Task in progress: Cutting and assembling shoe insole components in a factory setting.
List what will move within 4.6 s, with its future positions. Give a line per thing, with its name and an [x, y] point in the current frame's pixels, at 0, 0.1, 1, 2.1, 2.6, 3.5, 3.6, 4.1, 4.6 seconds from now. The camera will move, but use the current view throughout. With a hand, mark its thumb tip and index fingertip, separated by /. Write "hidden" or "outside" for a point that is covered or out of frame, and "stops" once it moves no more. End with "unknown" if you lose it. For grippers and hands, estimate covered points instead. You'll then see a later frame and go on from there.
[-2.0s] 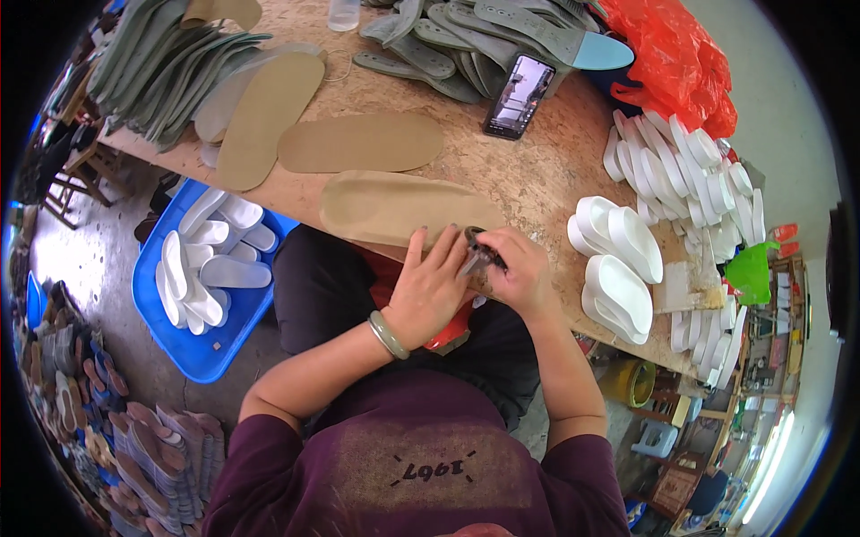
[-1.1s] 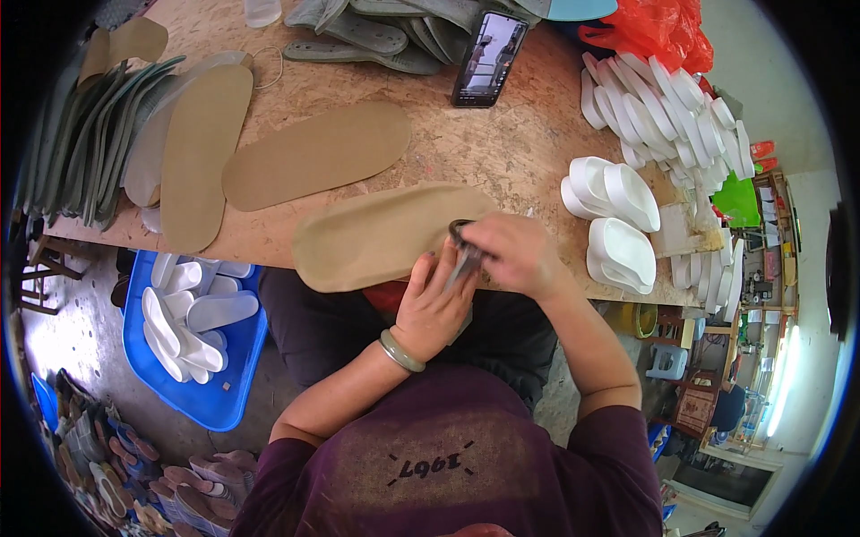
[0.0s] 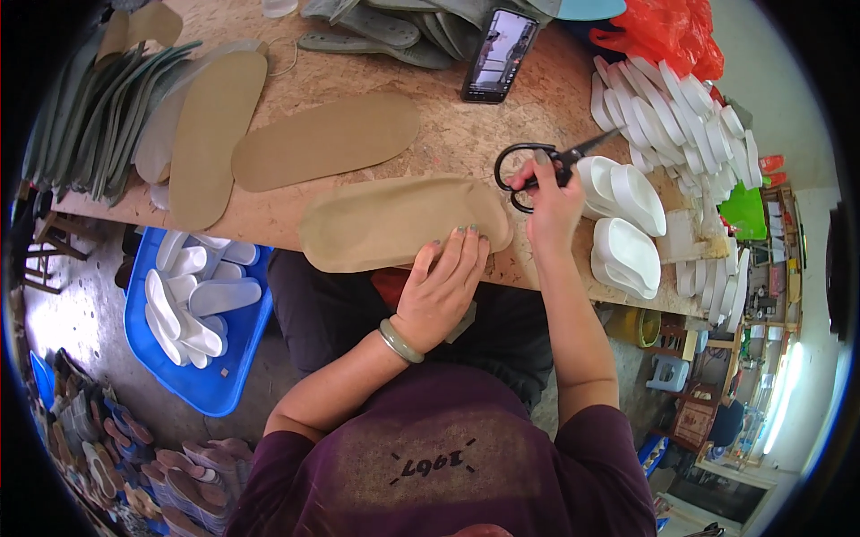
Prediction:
tan fabric-covered shoe sole: [404, 222] [402, 223] [401, 221] [409, 207] [411, 208] [412, 209] [413, 205] [410, 220] [410, 241]
black-handled scissors: [558, 162] [543, 184] [429, 185] [512, 164] [416, 128] [525, 173] stops
left hand: [465, 270]/[478, 236] [462, 273]/[476, 240] [466, 278]/[478, 243] [481, 295]/[475, 242] [469, 278]/[452, 236] [378, 169]/[371, 164] [379, 167]/[371, 164] [371, 179]/[362, 176] [390, 210]/[381, 204]
right hand: [539, 158]/[531, 155] [516, 182]/[514, 177] [445, 196]/[437, 178] [491, 170]/[489, 160] [412, 151]/[406, 141] [420, 177]/[423, 152] [416, 177]/[418, 164] [417, 183]/[414, 171] [430, 199]/[426, 190]

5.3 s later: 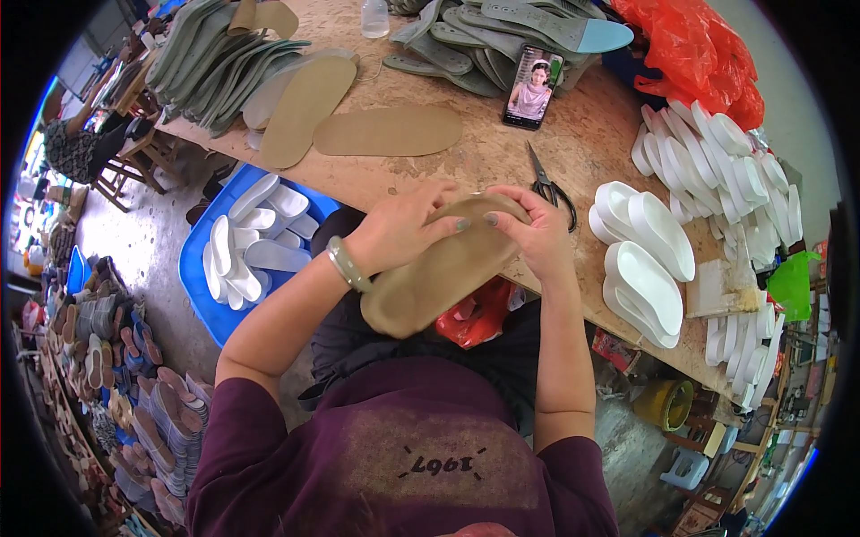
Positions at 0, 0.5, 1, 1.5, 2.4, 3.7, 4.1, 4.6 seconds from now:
tan fabric-covered shoe sole: [443, 263] [422, 269] [426, 240] [443, 235] [444, 250] [455, 257] [454, 260] [455, 229]
left hand: [457, 219]/[451, 201] [412, 188]/[434, 186] [418, 197]/[411, 191] [441, 179]/[436, 176] [440, 188]/[437, 188] [447, 210]/[446, 207] [444, 204]/[445, 201] [425, 178]/[426, 175]
right hand: [489, 218]/[492, 191] [477, 197]/[475, 182] [468, 183]/[469, 167] [491, 185]/[493, 168] [486, 180]/[485, 166] [489, 193]/[488, 180] [488, 187]/[487, 174] [488, 190]/[499, 152]

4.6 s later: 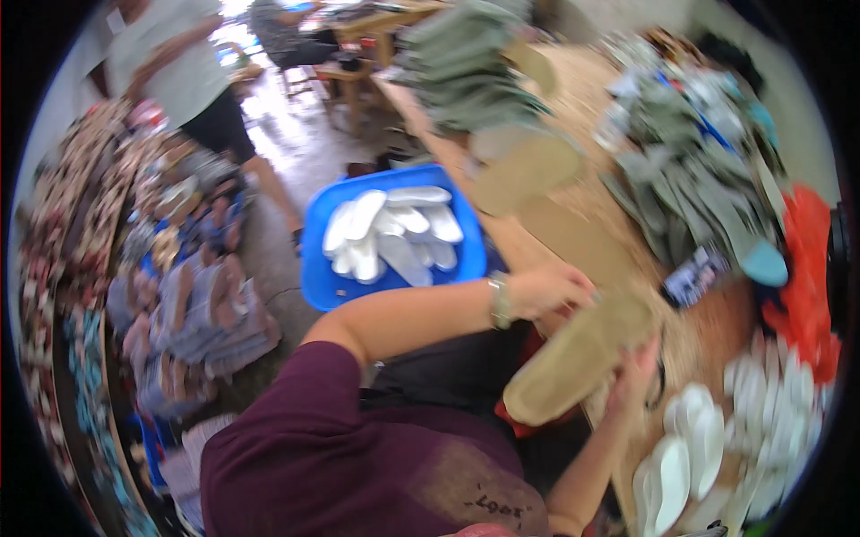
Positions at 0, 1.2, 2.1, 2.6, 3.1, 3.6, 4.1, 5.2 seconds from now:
tan fabric-covered shoe sole: [580, 356] [579, 366] [576, 371] [577, 374] [571, 384] [598, 368] stops
left hand: [589, 304]/[590, 301] [590, 293]/[586, 292] [607, 295]/[602, 304] [621, 301]/[612, 309] [623, 308]/[615, 321] [622, 289]/[618, 296] [575, 422]/[601, 399] [575, 415]/[601, 398]
right hand: [623, 343]/[645, 317] [589, 357]/[617, 330] [586, 363]/[615, 331] [587, 366]/[617, 333] [618, 338]/[607, 330] [601, 430]/[611, 398] [622, 389]/[641, 374] [626, 398]/[653, 375]

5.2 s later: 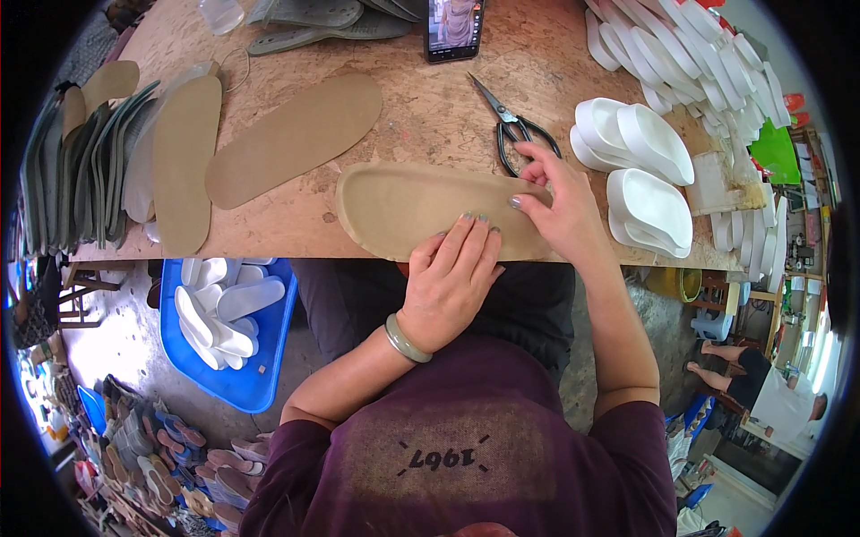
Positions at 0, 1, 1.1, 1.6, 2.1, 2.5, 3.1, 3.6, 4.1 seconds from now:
tan fabric-covered shoe sole: [454, 212] [453, 214] [453, 209] [452, 210] [450, 218] [450, 221] [453, 227] stops
left hand: [493, 270]/[495, 235] [495, 279]/[499, 244] [494, 276]/[497, 238] [497, 277]/[501, 240] [433, 178]/[433, 168] [437, 188]/[436, 181] [439, 193]/[438, 182] [431, 205]/[442, 189] [434, 201]/[435, 190]
right hand: [520, 196]/[521, 147] [492, 201]/[481, 152] [467, 189]/[451, 139] [462, 177]/[444, 129] [463, 177]/[451, 139] [468, 187]/[462, 140] [470, 194]/[469, 184] [471, 198]/[470, 196] [467, 204]/[465, 192]

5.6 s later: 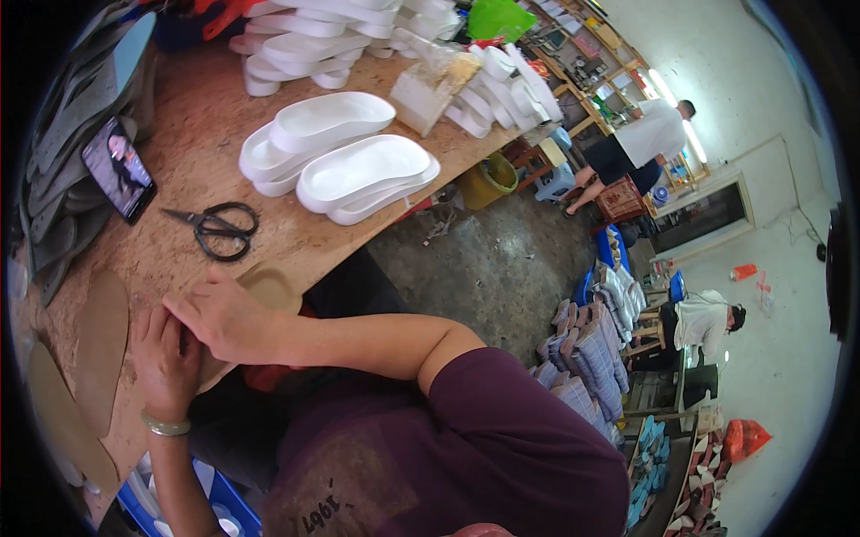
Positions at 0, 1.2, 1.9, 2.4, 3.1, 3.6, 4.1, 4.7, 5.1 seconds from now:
left hand: [188, 336]/[179, 311] [220, 344]/[204, 315] [220, 342]/[202, 316] [221, 344]/[202, 316] [221, 344]/[202, 314] [220, 342]/[202, 316] [215, 345]/[201, 325] [231, 349]/[209, 320] [226, 341]/[209, 321]
right hand: [194, 328]/[168, 298] [206, 277]/[176, 264] [210, 292]/[174, 303] [205, 275]/[175, 264] [208, 270]/[187, 249] [210, 298]/[173, 300] [221, 254]/[201, 237] [205, 285]/[189, 271] [203, 294]/[182, 281]

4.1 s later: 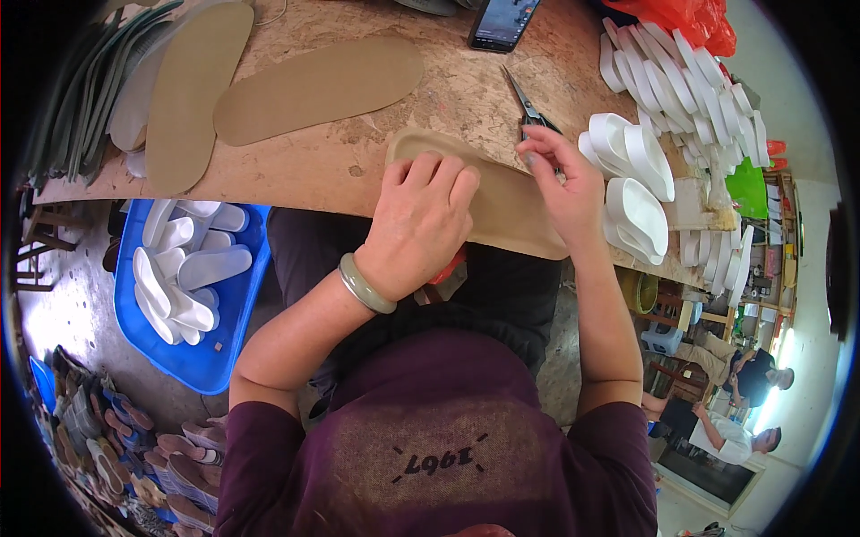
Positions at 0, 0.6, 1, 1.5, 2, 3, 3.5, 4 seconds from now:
tan fabric-covered shoe sole: [481, 195] [483, 196] [484, 199] [474, 201] [486, 199] [419, 177] [415, 174] [411, 172]
left hand: [453, 207]/[466, 181] [465, 225]/[476, 186] [467, 215]/[474, 186] [464, 218]/[468, 179] [412, 145]/[387, 101] [317, 107]/[318, 109] [315, 102]/[315, 108] [313, 100]/[310, 109]
right hand: [532, 156]/[530, 127] [487, 156]/[473, 130] [476, 160]/[459, 129] [528, 210]/[532, 188] [559, 228]/[563, 187] [509, 214]/[515, 190] [506, 210]/[512, 186] [503, 208]/[510, 184]

